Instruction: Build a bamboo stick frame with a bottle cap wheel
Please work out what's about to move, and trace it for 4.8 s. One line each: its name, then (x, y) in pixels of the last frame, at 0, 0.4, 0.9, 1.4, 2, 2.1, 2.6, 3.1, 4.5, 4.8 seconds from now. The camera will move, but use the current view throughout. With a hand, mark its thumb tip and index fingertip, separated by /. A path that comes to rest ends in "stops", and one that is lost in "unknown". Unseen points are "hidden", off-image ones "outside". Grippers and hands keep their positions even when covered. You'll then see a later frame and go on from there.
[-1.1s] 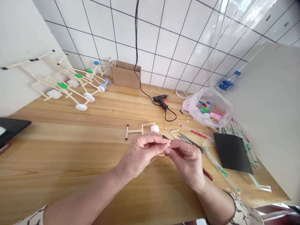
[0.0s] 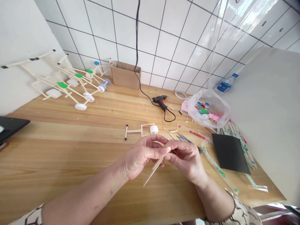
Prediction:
pair of bamboo sticks: (157, 166) (157, 166) (160, 160) (167, 145) (166, 148) (166, 148) (165, 147) (160, 149) (152, 133) (154, 134)
single bamboo stick: (158, 162) hidden hidden hidden hidden hidden hidden hidden (157, 145) (158, 146)
left hand: (172, 151)/(170, 146) (172, 152)/(166, 150) (172, 146)/(167, 148) (169, 148)/(170, 157) (166, 148)/(169, 160) (167, 148)/(171, 160) (160, 146)/(162, 158) (151, 150)/(155, 156) (158, 134)/(158, 141) (160, 136)/(159, 142)
right hand: (164, 157)/(164, 156) (165, 158)/(164, 157) (166, 151)/(166, 153) (167, 144)/(169, 148) (175, 138)/(167, 145) (174, 139)/(168, 145) (172, 141)/(166, 146) (163, 150)/(162, 157) (160, 157)/(158, 156) (161, 157)/(157, 157)

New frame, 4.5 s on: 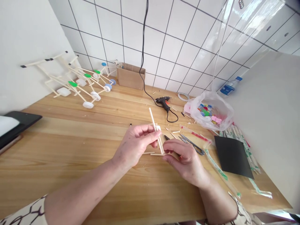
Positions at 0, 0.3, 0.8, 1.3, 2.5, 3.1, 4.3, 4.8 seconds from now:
pair of bamboo sticks: (156, 132) (158, 133) (160, 133) (161, 133) (161, 134) (161, 138) (159, 136) (161, 140)
red-handled shears: (183, 153) (183, 153) (183, 153) (183, 153) (183, 153) (186, 160) (175, 148) (173, 151)
left hand: (162, 132)/(161, 139) (163, 134)/(162, 141) (165, 136)/(162, 143) (166, 138)/(163, 147) (166, 137)/(169, 138) (166, 137)/(166, 140) (163, 138)/(162, 146) (163, 142)/(163, 152)
right hand: (163, 155)/(161, 155) (163, 156)/(160, 156) (164, 155)/(160, 159) (161, 153)/(162, 158) (159, 150)/(162, 159) (186, 170)/(188, 165) (180, 159)/(170, 157) (179, 164)/(170, 162)

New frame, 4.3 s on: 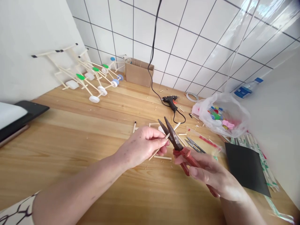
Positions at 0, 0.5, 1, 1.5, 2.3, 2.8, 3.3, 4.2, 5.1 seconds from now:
pair of bamboo sticks: (165, 139) (167, 143) (167, 144) (167, 145) (167, 144) (166, 144) (166, 145) (167, 149) (167, 155)
red-handled shears: (184, 155) (181, 158) (181, 158) (182, 158) (181, 158) hidden hidden (184, 165) (210, 144)
left hand: (170, 141)/(169, 151) (169, 146)/(169, 157) (169, 147)/(167, 157) (168, 147)/(165, 157) (168, 148)/(164, 159) (167, 146)/(162, 158) (168, 146)/(162, 159) (171, 151)/(165, 161) (179, 154)/(174, 151)
right hand: (189, 168)/(176, 163) (187, 173)/(176, 169) (186, 174)/(177, 172) (186, 173)/(178, 173) (183, 172)/(178, 174) unknown

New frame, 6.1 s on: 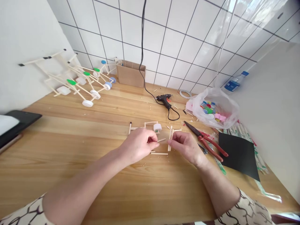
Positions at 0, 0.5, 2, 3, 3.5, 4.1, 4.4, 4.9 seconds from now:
pair of bamboo sticks: (170, 139) (168, 144) (166, 148) (167, 144) (164, 146) (166, 144) (165, 144) (167, 146)
single bamboo stick: (169, 140) (167, 144) (164, 149) (167, 145) (164, 147) (165, 145) (165, 145) (166, 147)
left hand: (159, 142)/(157, 146) (142, 152)/(144, 156) (154, 147)/(155, 149) (152, 146)/(155, 149) (166, 145)/(165, 143) (169, 146)/(165, 142) (171, 148)/(165, 142) (173, 150)/(165, 148)
right hand: (167, 142)/(174, 146) (164, 147)/(172, 151) (162, 150)/(171, 155) (162, 145)/(170, 152) (160, 147)/(164, 152) (163, 148)/(160, 150) (163, 150)/(162, 151) (163, 152)/(161, 152)

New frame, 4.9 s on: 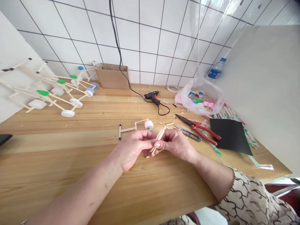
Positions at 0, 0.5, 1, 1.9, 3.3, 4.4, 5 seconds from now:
pair of bamboo sticks: (158, 140) (161, 140) (153, 134) (158, 138) (161, 132) (162, 131) (165, 131)
single bamboo stick: (156, 140) (163, 138) (164, 134) (167, 150) stops
left hand: (164, 142)/(158, 142) (159, 146)/(156, 142) (156, 136)/(153, 136) (160, 139)/(158, 141) (159, 134)/(160, 137) (156, 137)/(156, 143) (161, 135)/(163, 138)
right hand: (154, 146)/(154, 147) (154, 145)/(154, 149) (160, 135)/(163, 137) (157, 138)/(158, 140) (171, 125)/(172, 127) (166, 130)/(167, 131) (170, 124)/(169, 128)

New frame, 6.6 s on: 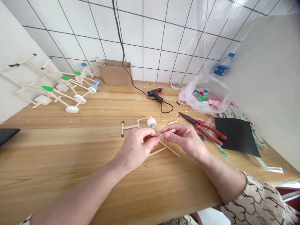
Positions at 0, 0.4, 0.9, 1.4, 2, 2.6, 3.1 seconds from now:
pair of bamboo sticks: (162, 134) (158, 140) (162, 141) (153, 145) (148, 147) stops
left hand: (159, 138)/(156, 148) (152, 140)/(152, 148) (157, 139)/(161, 143) (148, 141)/(150, 149) (139, 142)/(141, 152) stops
right hand: (162, 134)/(161, 136) (162, 138)/(162, 145) (165, 138)/(167, 146) (163, 136)/(165, 145) (163, 149)/(163, 155) (163, 143)/(162, 149) (163, 150)/(163, 155)

